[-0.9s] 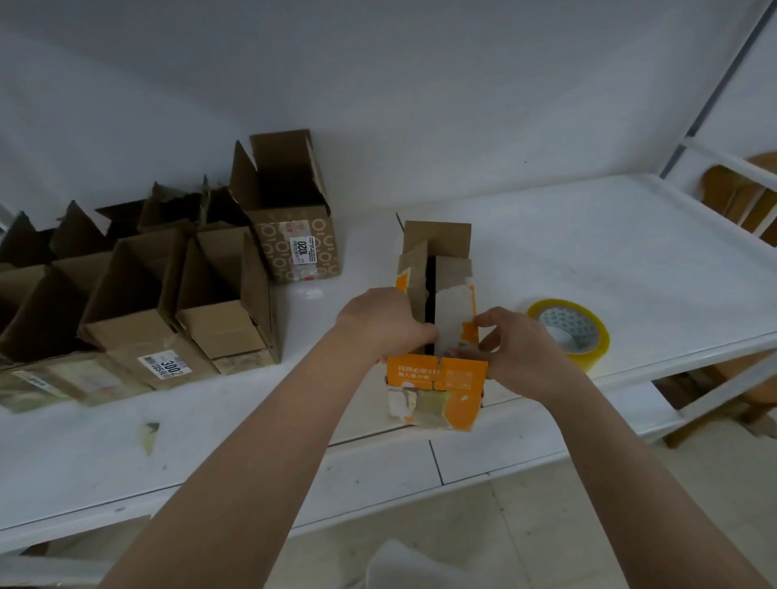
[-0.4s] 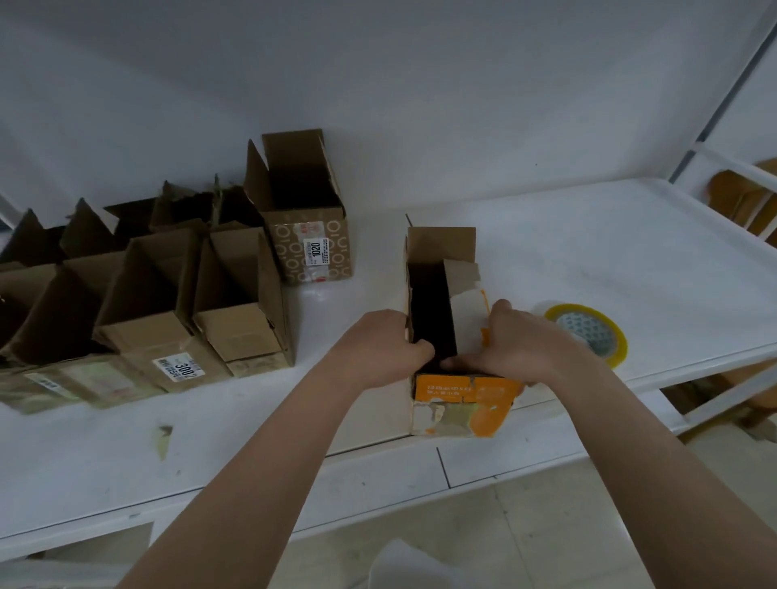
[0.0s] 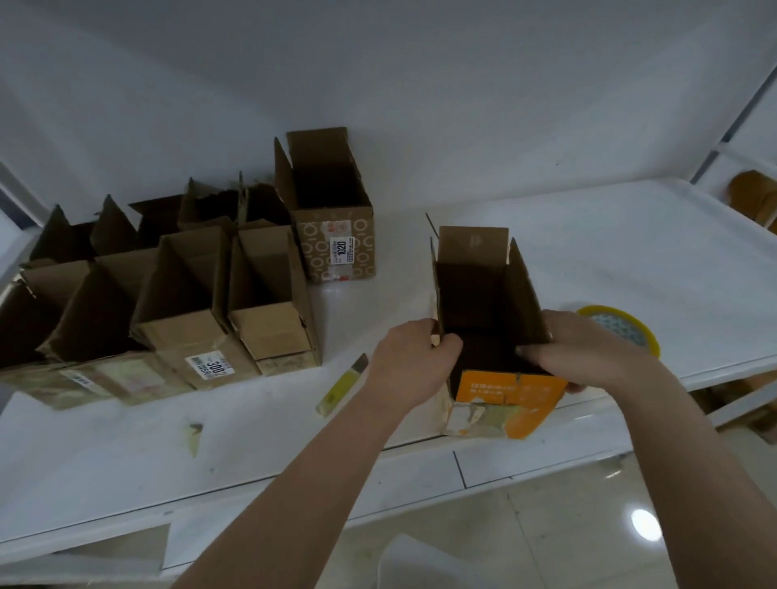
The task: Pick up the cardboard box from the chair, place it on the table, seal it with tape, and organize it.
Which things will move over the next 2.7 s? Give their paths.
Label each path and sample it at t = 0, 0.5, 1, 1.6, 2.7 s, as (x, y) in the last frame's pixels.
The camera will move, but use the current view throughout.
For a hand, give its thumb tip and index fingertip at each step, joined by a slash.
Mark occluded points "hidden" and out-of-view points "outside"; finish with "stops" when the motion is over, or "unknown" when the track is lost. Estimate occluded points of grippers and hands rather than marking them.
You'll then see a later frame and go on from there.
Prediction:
orange and brown cardboard box: (492, 342) (482, 344) (395, 346) (342, 291) (334, 288)
yellow utility knife: (342, 385) (341, 387) hidden hidden (235, 456)
left hand: (449, 329)/(442, 351) (359, 390)/(362, 357) (291, 388)/(288, 368) (315, 337)/(312, 305) (315, 327)/(310, 281)
right hand: (517, 348)/(518, 345) (528, 354)/(515, 357) (443, 346)/(432, 350) (381, 276)/(379, 293) (372, 326)/(373, 278)

